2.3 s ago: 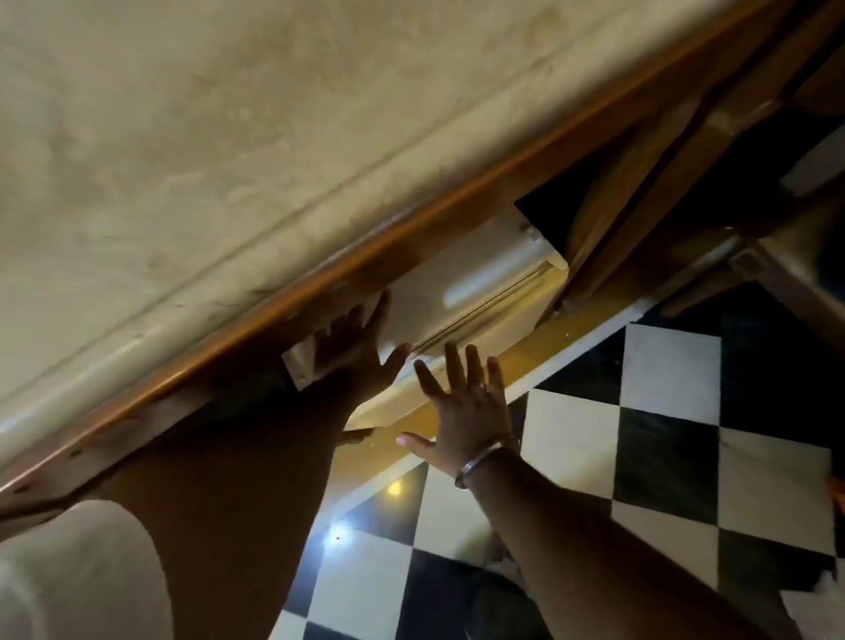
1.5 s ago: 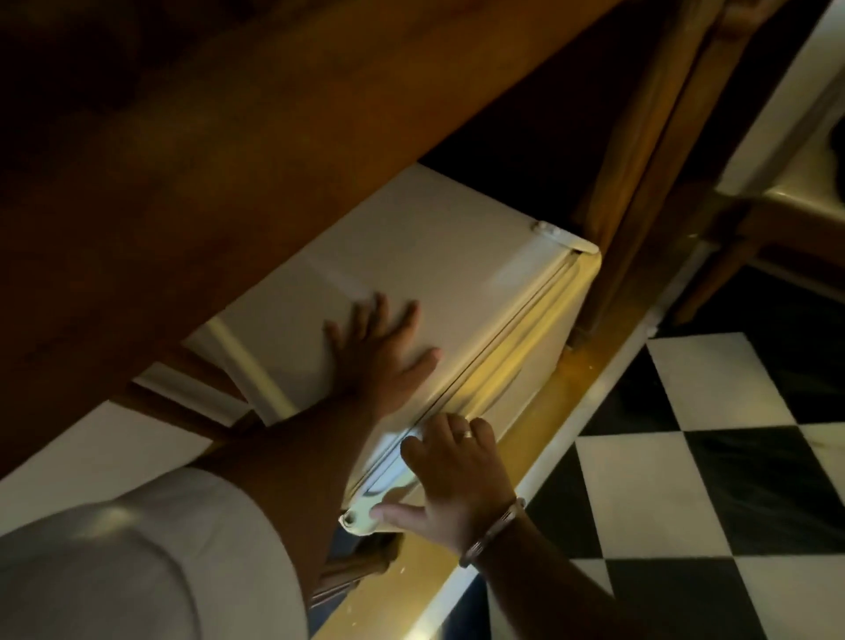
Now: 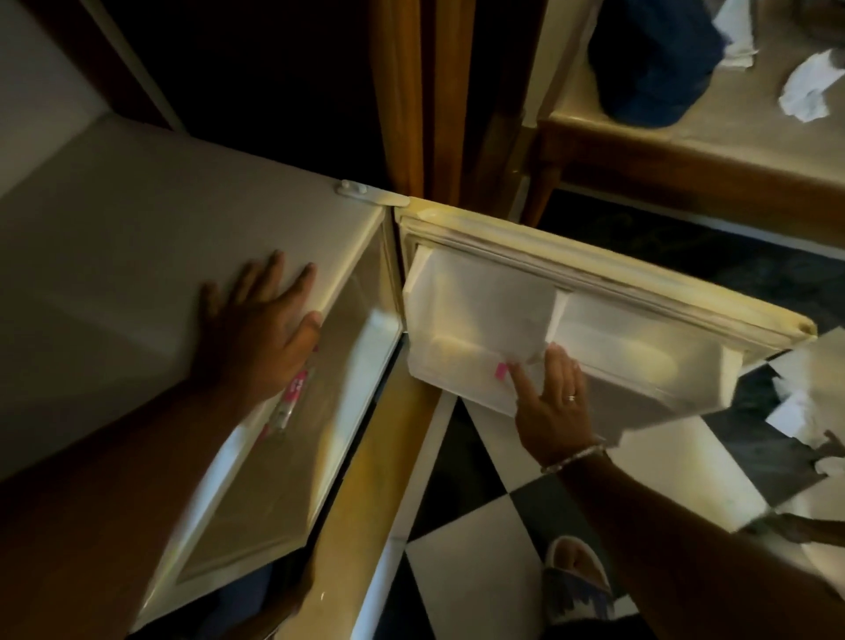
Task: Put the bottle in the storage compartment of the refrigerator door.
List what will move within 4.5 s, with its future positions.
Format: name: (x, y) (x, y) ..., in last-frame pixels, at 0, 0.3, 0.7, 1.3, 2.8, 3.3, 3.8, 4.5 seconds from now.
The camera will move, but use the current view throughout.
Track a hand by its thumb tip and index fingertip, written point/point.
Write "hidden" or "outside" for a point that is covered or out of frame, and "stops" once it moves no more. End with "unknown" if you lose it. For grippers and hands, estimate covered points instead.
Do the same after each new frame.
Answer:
white refrigerator door: (588, 330) (566, 282) stops
clear bottle with pink cap: (531, 379) (531, 379) (539, 350) (466, 318) (456, 326) stops
clear bottle with pink cap: (287, 401) (287, 401) (287, 401) hidden hidden hidden (303, 430) (503, 324)
right hand: (531, 398)/(521, 359) (518, 408)/(512, 370) (521, 361)/(520, 348) (464, 309)/(473, 296) unknown

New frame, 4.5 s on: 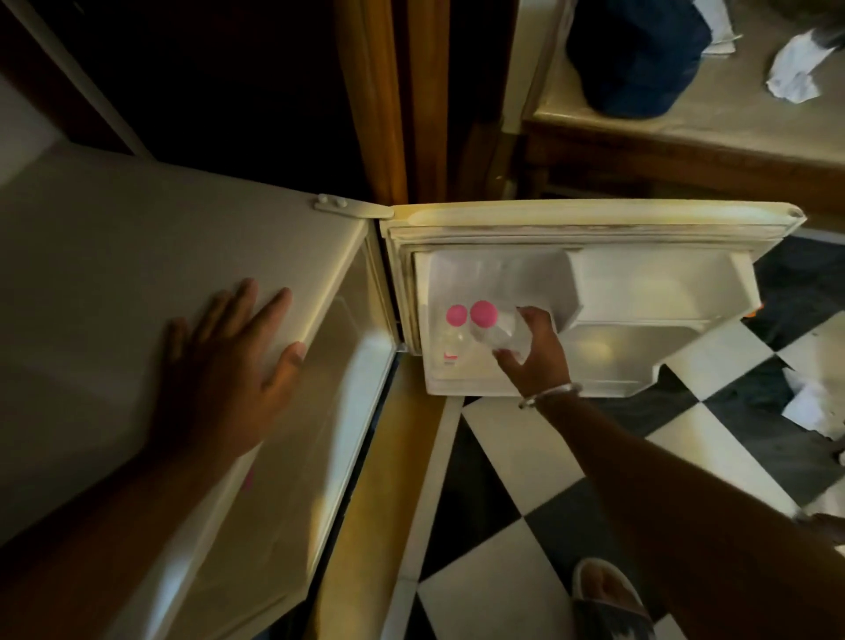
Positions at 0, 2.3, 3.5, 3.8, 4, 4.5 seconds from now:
clear bottle with pink cap: (247, 483) (254, 500) (543, 340) (537, 345) stops
right hand: (491, 351)/(513, 313) (269, 499)/(253, 472) (528, 353)/(548, 327) (513, 360)/(541, 328) (506, 354)/(541, 331) (513, 366)/(537, 332)

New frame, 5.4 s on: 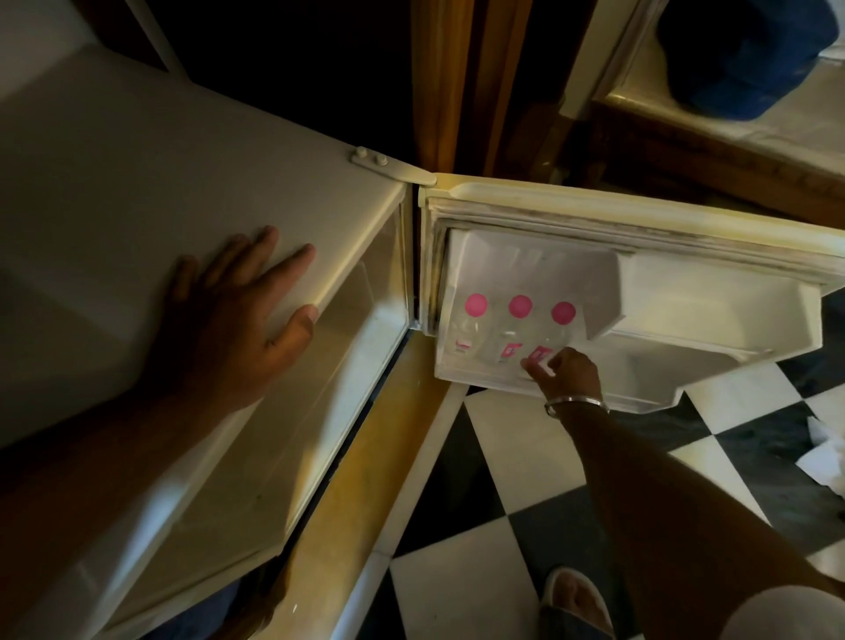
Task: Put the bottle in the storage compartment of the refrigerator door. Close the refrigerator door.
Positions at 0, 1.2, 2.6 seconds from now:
white refrigerator door: (631, 293) (654, 275) (332, 345)
clear bottle with pink cap: (545, 344) (568, 334) hidden
left hand: (308, 313)/(305, 248) (307, 311)/(299, 244) (248, 559)/(175, 452)
right hand: (519, 364)/(544, 370) (541, 303)/(584, 211) (294, 545)/(280, 376)

